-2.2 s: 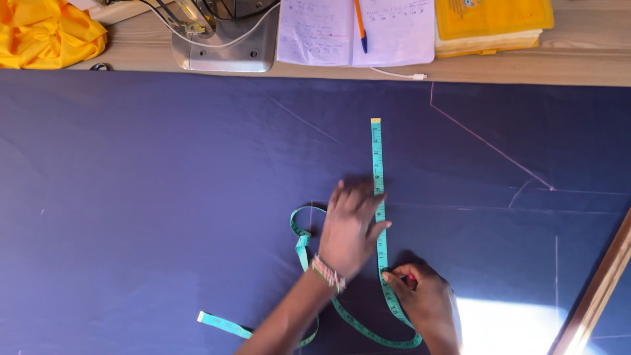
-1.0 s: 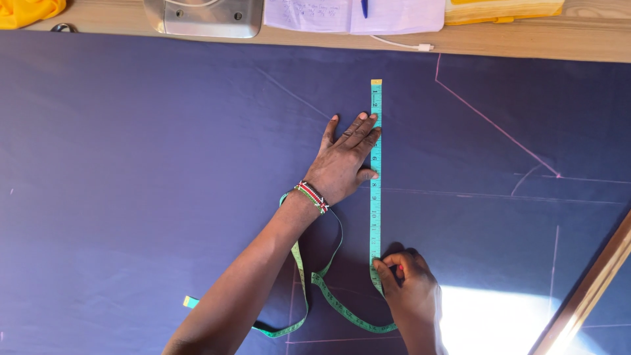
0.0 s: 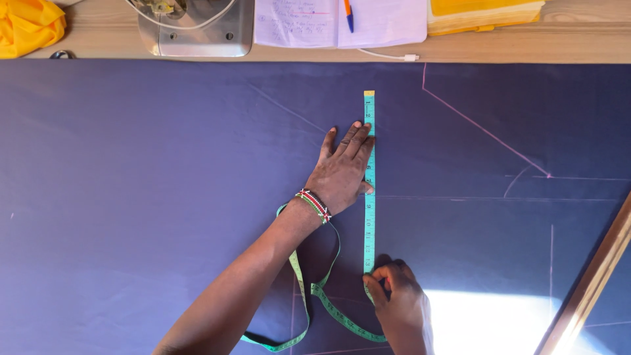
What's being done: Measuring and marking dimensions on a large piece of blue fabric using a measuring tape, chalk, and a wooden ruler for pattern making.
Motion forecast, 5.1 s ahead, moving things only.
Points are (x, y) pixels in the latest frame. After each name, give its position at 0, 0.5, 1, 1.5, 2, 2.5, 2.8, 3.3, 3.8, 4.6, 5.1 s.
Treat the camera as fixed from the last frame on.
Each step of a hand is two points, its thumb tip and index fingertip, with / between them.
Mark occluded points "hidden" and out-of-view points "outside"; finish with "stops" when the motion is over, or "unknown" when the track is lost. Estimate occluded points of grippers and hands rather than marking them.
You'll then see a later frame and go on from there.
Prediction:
small pink chalk: hidden hidden hidden hidden hidden hidden hidden hidden hidden (419, 103) (410, 263)
left hand: (371, 189)/(371, 138) (371, 197)/(371, 135) (368, 186)/(370, 137) (370, 192)/(372, 136) (369, 190)/(375, 141) (372, 193)/(380, 124) (373, 193)/(381, 120) (374, 196)/(382, 116) stops
right hand: (365, 280)/(374, 281) (364, 281)/(373, 284) (364, 282)/(371, 285) (365, 283)/(373, 285) (427, 178)/(420, 154) (406, 97)/(405, 92) (408, 87)/(406, 86) (454, 28)/(454, 20) (382, 86)/(379, 80) (427, 107)/(424, 102) (414, 266)/(404, 256)

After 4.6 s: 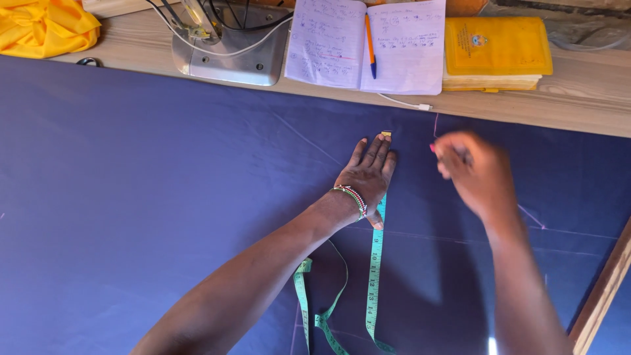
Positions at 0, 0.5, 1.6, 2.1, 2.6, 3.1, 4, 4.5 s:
green measuring tape: (373, 296) (373, 300) (291, 294) (265, 299) (266, 306) (281, 317) (284, 317) (257, 289)
small pink chalk: (433, 148) (414, 299) (309, 343) (279, 353) hidden hidden (447, 266) hidden
left hand: (381, 229)/(392, 153) (376, 230)/(390, 153) (275, 226)/(272, 141) (250, 222)/(245, 141) (255, 225)/(255, 145) (320, 232)/(323, 177) (368, 202)/(370, 197) (473, 250)/(471, 224)
right hand: (440, 152)/(438, 147) (420, 303)/(409, 292) (317, 338)/(308, 334) (289, 349)/(280, 346) (290, 354)/(280, 354) (362, 298)/(351, 296) (451, 266)/(434, 263) (482, 246)/(480, 247)

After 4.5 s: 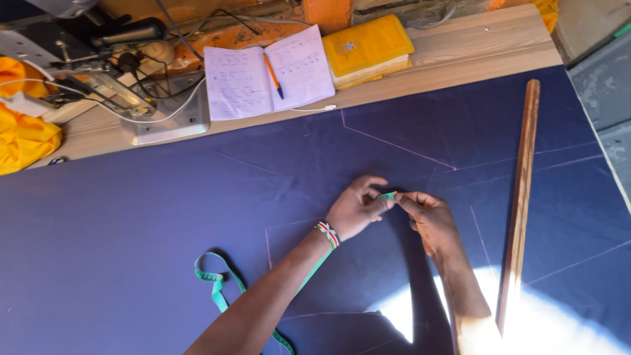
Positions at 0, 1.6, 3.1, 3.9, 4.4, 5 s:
green measuring tape: (222, 291) (235, 307) (228, 284) stops
long wooden ruler: (518, 212) (542, 161) (506, 204) stops
left hand: (391, 204)/(387, 184) (316, 219)/(318, 224) (417, 175)/(414, 177) (420, 165)/(418, 170) (423, 158)/(421, 160) (423, 156)/(422, 159)
right hand: (395, 198)/(395, 199) (489, 279)/(489, 289) (458, 196)/(463, 197) (447, 170)/(448, 169) (445, 166)/(448, 164) (440, 167)/(444, 165)

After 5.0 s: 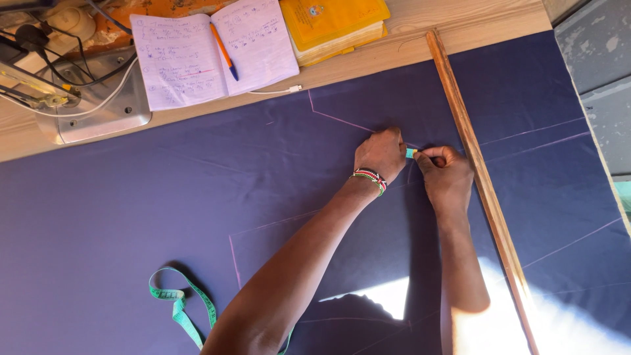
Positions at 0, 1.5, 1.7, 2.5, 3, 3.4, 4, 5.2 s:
green measuring tape: (183, 309) (139, 230) (132, 230) (155, 221) (170, 217) (121, 237) (111, 239) (114, 233)
left hand: (400, 147)/(399, 149) (120, 238)/(120, 231) (115, 236)/(114, 230) (108, 230)/(113, 220) (164, 248)/(152, 228) (157, 254)/(147, 233) stops

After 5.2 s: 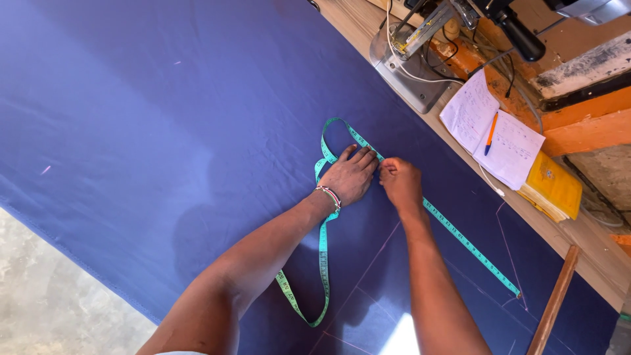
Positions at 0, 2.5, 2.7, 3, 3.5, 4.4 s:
green measuring tape: (355, 135) (290, 161) (213, 144) (149, 134) (195, 166) (195, 166)
long wooden ruler: (552, 308) hidden (515, 294) (491, 279) (431, 230) (439, 239)
left hand: (372, 174)/(376, 160) (286, 172)/(286, 164) (190, 146)/(188, 146) (101, 136)/(64, 130) (353, 175)/(347, 147) (331, 168)/(336, 162)

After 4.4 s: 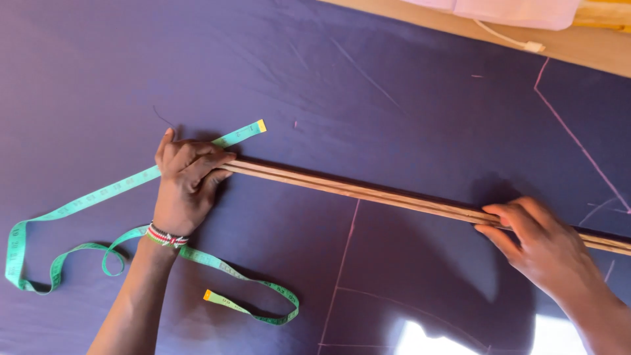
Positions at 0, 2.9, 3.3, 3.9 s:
long wooden ruler: (424, 203) (376, 192) (361, 191) (330, 186)
small pink chalk: hidden hidden (505, 208) (318, 164)
left hand: (229, 169)/(233, 155) (348, 228)/(334, 188) (342, 223)/(335, 188) (344, 217)/(334, 187)

